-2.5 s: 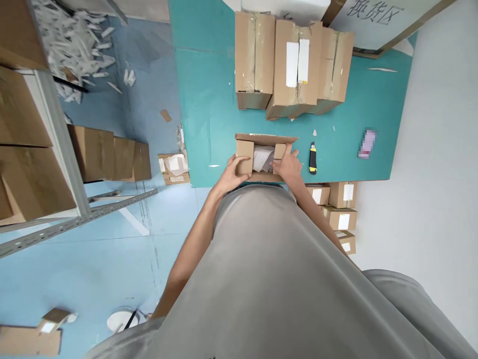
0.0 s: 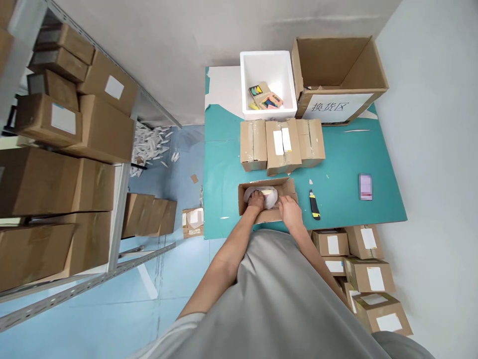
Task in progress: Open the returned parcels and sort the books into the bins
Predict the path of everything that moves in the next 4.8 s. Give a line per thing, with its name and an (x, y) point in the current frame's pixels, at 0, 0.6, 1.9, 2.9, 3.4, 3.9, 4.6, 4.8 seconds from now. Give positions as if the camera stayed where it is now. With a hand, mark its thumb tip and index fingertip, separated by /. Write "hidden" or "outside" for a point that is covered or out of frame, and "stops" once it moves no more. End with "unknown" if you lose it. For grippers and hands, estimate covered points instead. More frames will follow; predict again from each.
small brown cardboard parcel box: (267, 199) (267, 204) (280, 212) stops
magenta book with yellow back cover: (267, 195) (271, 199) (305, 182) (294, 184) (303, 183) (308, 181) (301, 186) (299, 184)
light blue book with pink back cover: hidden hidden (271, 203) (274, 205) (295, 209) (280, 194) hidden hidden
left hand: (263, 204)/(261, 194) (263, 201)/(266, 197) (272, 200)/(269, 195) (269, 189)/(269, 184) (298, 193)/(293, 189) (276, 194)/(274, 188) (296, 195)/(291, 195) (293, 195)/(293, 190)
right hand: (281, 203)/(278, 199) (281, 204)/(280, 194) (312, 194)/(308, 192) (307, 196)/(300, 194) (295, 205)/(303, 187) (314, 194)/(309, 188) (314, 191)/(307, 179) (317, 195)/(324, 175)

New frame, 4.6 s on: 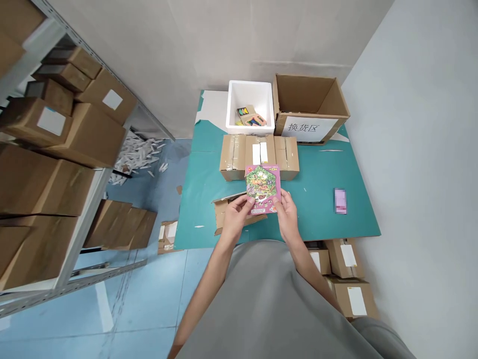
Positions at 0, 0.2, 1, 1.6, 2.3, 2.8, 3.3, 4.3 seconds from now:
magenta book with yellow back cover: (263, 189) (259, 187) (258, 197) (256, 192) (263, 192) (287, 202) (263, 211) (260, 118)
left hand: (256, 197)/(256, 200) (253, 197)/(256, 194) (249, 201)/(261, 196) (252, 196)/(245, 185) (249, 198)/(250, 194) (283, 223)/(284, 219) (260, 212)/(256, 208) (244, 215)/(245, 212)
right hand: (275, 195)/(273, 185) (277, 199)/(284, 180) (266, 204)/(261, 202) (273, 202)/(272, 195) (274, 205)/(273, 196) (279, 198)/(272, 193) (273, 215)/(273, 209) (262, 210)/(261, 210)

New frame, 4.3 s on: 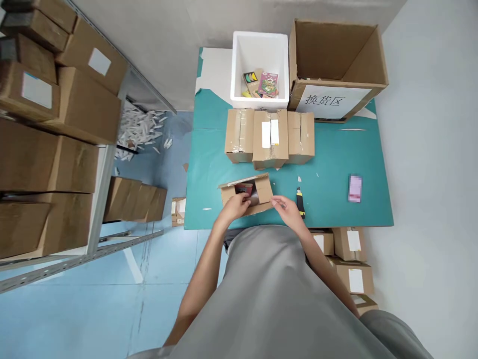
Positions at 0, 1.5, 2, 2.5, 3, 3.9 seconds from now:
light blue book with pink back cover: (248, 191) (290, 180) (291, 177) (295, 181) (278, 183) (286, 175)
left hand: (252, 202)/(252, 198) (286, 208)/(280, 198) (298, 214)/(295, 204) (289, 203)/(286, 198) (283, 186)/(278, 167) (293, 198)/(285, 188)
right hand: (271, 199)/(269, 198) (318, 181)/(316, 176) (295, 202)/(294, 183) (314, 192)/(303, 182) (305, 197)/(300, 197) (306, 203)/(290, 190)

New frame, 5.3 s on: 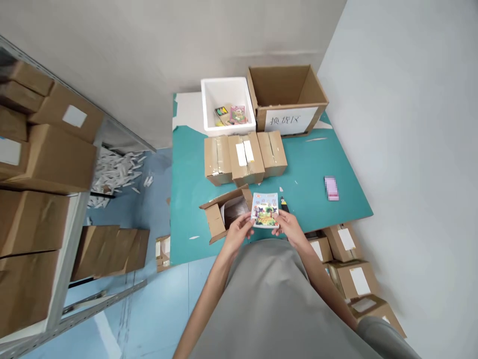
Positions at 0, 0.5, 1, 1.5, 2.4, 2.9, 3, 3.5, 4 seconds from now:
small brown cardboard parcel box: (228, 212) (228, 212) (231, 212) (235, 216) (211, 219) (234, 220) (225, 220) (214, 223) (219, 224)
light blue book with pink back cover: (265, 210) (230, 111) stops
white foam wrapping sheet: (234, 209) (234, 209) (234, 209) (229, 211) (111, 232) outside stops
left hand: (258, 219)/(255, 213) (201, 160)/(191, 144) (229, 219)/(222, 217) (231, 200)/(228, 204) unknown
right hand: (270, 214)/(266, 212) (259, 152)/(253, 149) (253, 210)/(253, 205) (248, 210)/(249, 192) (217, 207)/(220, 205) (251, 210)/(260, 204) (251, 214)/(254, 216) (241, 221)/(246, 230) (252, 211)/(252, 217)

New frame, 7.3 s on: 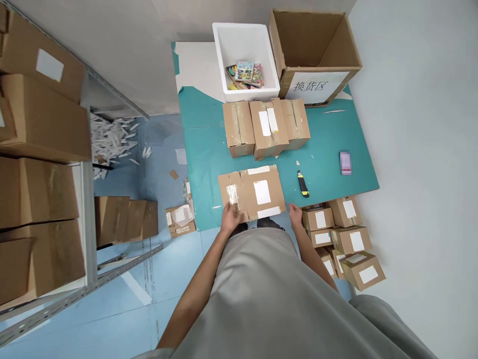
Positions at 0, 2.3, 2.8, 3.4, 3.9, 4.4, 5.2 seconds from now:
small brown cardboard parcel box: (252, 193) (270, 314) (276, 316) (276, 316) hidden hidden hidden
taped cardboard parcel with white label: (269, 127) (269, 127) (269, 127) (269, 127) (269, 127) (261, 128) (264, 174)
left hand: (241, 215)/(237, 205) (273, 352)/(274, 339) (275, 307)/(274, 301) (269, 232)/(273, 225) (252, 183)/(249, 172) (268, 154)/(259, 141) (273, 205)/(269, 203)

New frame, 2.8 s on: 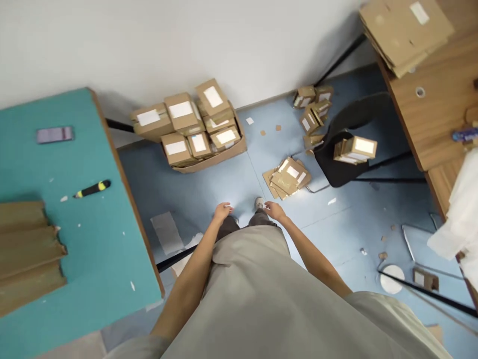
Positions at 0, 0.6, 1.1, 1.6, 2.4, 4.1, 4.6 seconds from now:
taped cardboard parcel with white label: (28, 251) (28, 251) (28, 251) (20, 259) (112, 231) (113, 237) (119, 236)
left hand: (235, 203)/(233, 203) (124, 240)/(123, 233) (53, 279)/(48, 280) outside (75, 248)/(90, 245) (80, 286)/(94, 280) (111, 272)/(111, 270)
right hand: (264, 209)/(263, 205) (154, 199)/(153, 196) (50, 246)/(51, 234) outside outside (38, 237)/(79, 225) (83, 230)/(98, 225)

